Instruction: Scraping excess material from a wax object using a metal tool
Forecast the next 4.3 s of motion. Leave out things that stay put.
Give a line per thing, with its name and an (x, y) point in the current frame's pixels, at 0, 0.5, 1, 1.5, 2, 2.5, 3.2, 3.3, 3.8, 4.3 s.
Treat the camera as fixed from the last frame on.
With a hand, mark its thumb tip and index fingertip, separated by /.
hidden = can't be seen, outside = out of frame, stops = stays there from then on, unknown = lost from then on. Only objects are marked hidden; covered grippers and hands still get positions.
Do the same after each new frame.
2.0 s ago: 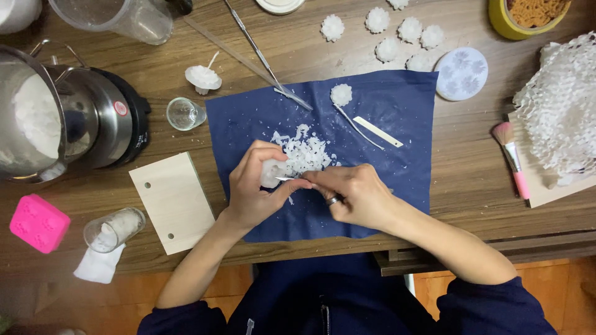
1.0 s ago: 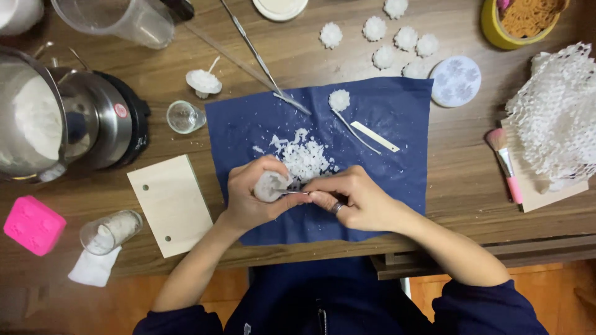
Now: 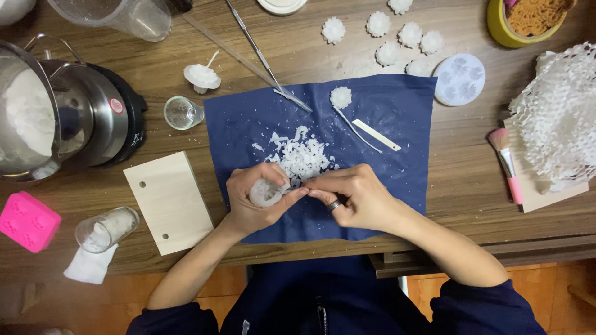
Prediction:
white cylindrical wax piece: (267, 192) (267, 187) (268, 182) (252, 164) (266, 158) (266, 164) (270, 161) (271, 162) (273, 161) (278, 166)
thin double-ended metal spatula: (337, 193) (335, 182) (352, 163) (375, 139) (367, 140) (361, 147) (349, 173) (348, 174) (349, 178) (352, 184)
left hand: (306, 187)/(284, 190) (303, 171)/(285, 181) (293, 171)/(292, 160) (281, 155)/(243, 147) (276, 152)/(277, 140) (276, 164)/(274, 151) (299, 172)/(278, 144) (302, 170)/(280, 145) (303, 170)/(281, 146) (303, 172)/(283, 152)
right hand: (308, 190)/(301, 193) (309, 182)/(303, 179) (319, 166)/(319, 161) (341, 131)/(342, 124) (336, 137)/(336, 132) (326, 145)/(327, 143) (319, 173)/(315, 164) (323, 177)/(316, 166) (323, 182)/(316, 169) (326, 188)/(315, 169)

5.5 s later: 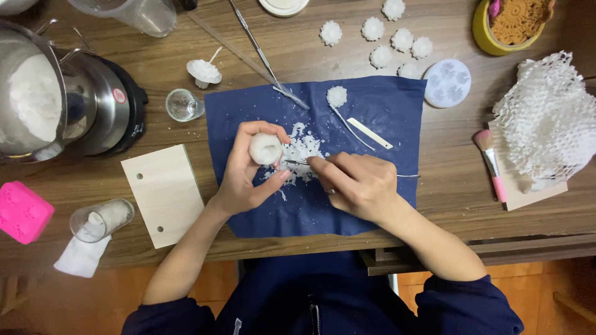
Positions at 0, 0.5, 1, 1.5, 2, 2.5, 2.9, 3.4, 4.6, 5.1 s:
white cylindrical wax piece: (265, 149) (268, 157) (271, 162) (277, 164) (275, 161) (284, 166) (284, 161) (272, 157) (278, 159) (289, 156)
thin double-ended metal spatula: (350, 169) (346, 171) (342, 175) (350, 187) (348, 194) (351, 190) (347, 179) (336, 173) (338, 177) (344, 175)
left hand: (289, 171)/(273, 134) (291, 167)/(274, 144) (299, 169)/(282, 151) (299, 167)/(285, 154) (268, 167)/(279, 154) (276, 167)/(288, 159) (275, 163)/(284, 153) (252, 161)/(266, 146) (274, 174)/(277, 142) (297, 166)/(293, 144)
right hand: (328, 172)/(315, 166) (329, 178)/(312, 165) (322, 178)/(306, 169) (321, 183)/(306, 168) (312, 180)/(304, 168) (308, 177)/(303, 170) (314, 172)/(298, 164) (315, 168)/(291, 157) (311, 173)/(290, 162) (312, 165)/(299, 155)

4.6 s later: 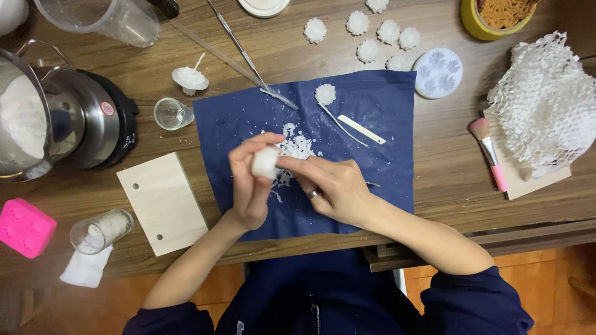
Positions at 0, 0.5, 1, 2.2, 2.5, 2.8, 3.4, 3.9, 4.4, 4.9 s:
white cylindrical wax piece: (265, 163) (277, 159) (275, 160) (275, 162) (271, 162) (273, 161) (270, 161) (241, 151) (244, 153) (256, 160)
thin double-ended metal spatula: (328, 177) (334, 174) (338, 171) (336, 171) (339, 172) (335, 172) (338, 171) (340, 166) (328, 181) (323, 206)
left hand: (261, 178)/(263, 146) (286, 169)/(280, 146) (289, 169)/(273, 151) (292, 166)/(272, 145) (287, 165)/(266, 147) (288, 164)/(271, 146) (287, 163)/(266, 146) (248, 164)/(245, 123) (283, 168)/(255, 136) (281, 165)/(268, 146)
right hand: (301, 174)/(278, 164) (301, 166)/(288, 157) (305, 165)/(285, 157) (311, 170)/(283, 156) (321, 173)/(288, 152) (309, 169)/(284, 154) (319, 172)/(282, 157) (321, 178)/(289, 152) (298, 175)/(295, 176) (292, 184)/(279, 174)

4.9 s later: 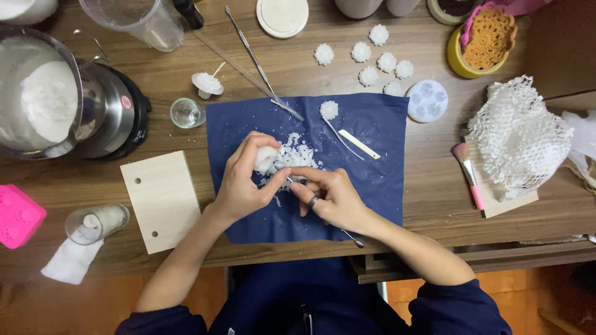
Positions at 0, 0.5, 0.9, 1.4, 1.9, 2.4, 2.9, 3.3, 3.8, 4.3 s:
white cylindrical wax piece: (265, 159) (268, 161) (269, 162) (269, 163) (270, 168) (273, 170) (277, 177) (271, 181) (272, 173) (286, 165)
thin double-ended metal spatula: (322, 208) (320, 205) (324, 207) (323, 210) (319, 211) (320, 213) (322, 211) (320, 213) (318, 207) (333, 172)
left hand: (288, 166)/(278, 147) (288, 166)/(278, 149) (289, 168)/(277, 151) (284, 165)/(276, 153) (278, 172)/(274, 159) (269, 176)/(281, 163) (265, 171)/(284, 172) (257, 165)/(282, 175) (260, 153)/(282, 159) (284, 177)/(295, 147)
right hand: (295, 185)/(282, 176) (294, 182)/(279, 162) (295, 186)/(284, 174) (294, 183)/(282, 176) (287, 184)/(276, 180) (284, 183)/(275, 185) (284, 185)/(276, 190) (282, 192)/(276, 199) (282, 208)/(276, 211) (297, 178)/(302, 158)

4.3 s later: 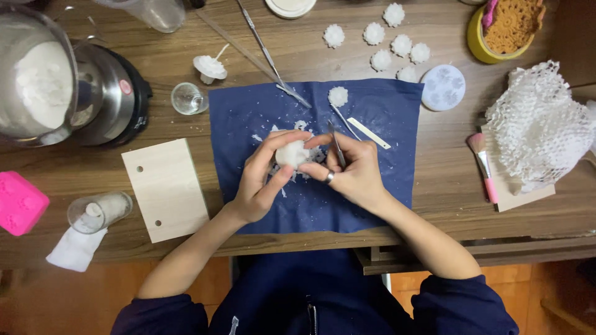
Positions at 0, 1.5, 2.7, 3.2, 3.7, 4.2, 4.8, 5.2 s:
white cylindrical wax piece: (292, 154) (272, 147) (275, 159) (277, 163) (259, 151) (290, 156) (297, 159) (304, 162)
thin double-ended metal spatula: (341, 162) (329, 195) (325, 205) (321, 206) (317, 192) (330, 177) (332, 181) (346, 188)
left hand: (290, 167)/(301, 135) (256, 142)/(286, 129) (254, 153)/(283, 152) (249, 155)/(281, 155) (233, 134)/(260, 132) (279, 154)/(301, 137) (282, 153)/(309, 146) (295, 151)/(319, 148)
right hand: (303, 168)/(308, 147) (306, 178)/(289, 168) (293, 185)/(282, 175) (291, 182)/(280, 172) (294, 176)/(283, 170) (309, 167)/(305, 159) (316, 173)/(303, 164) (319, 179)/(309, 170)

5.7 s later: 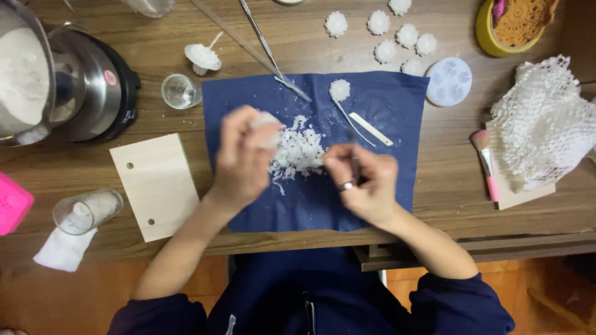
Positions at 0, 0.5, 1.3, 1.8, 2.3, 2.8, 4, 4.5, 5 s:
white cylindrical wax piece: (265, 130) (260, 148) (267, 151) (280, 156) (275, 152) (279, 151) (277, 155) (270, 136) (256, 132)
thin double-ended metal spatula: (357, 175) (340, 179) (333, 196) (341, 199) (340, 207) (337, 211) (337, 207) (334, 194) (337, 209)
left hand: (271, 141)/(274, 125) (237, 139)/(273, 130) (252, 149)/(283, 131) (282, 155)/(294, 147) (285, 148)/(284, 146) (285, 146)/(288, 142) (284, 150)/(287, 146) (271, 140)/(265, 120) (270, 154)/(261, 110)
right hand: (326, 158)/(324, 157) (323, 163)/(307, 155) (307, 182)/(292, 180) (307, 183)/(295, 188) (307, 205)/(308, 207) (303, 209)/(303, 212) (301, 205)/(307, 211) (304, 195)/(291, 180) (308, 193)/(283, 185)

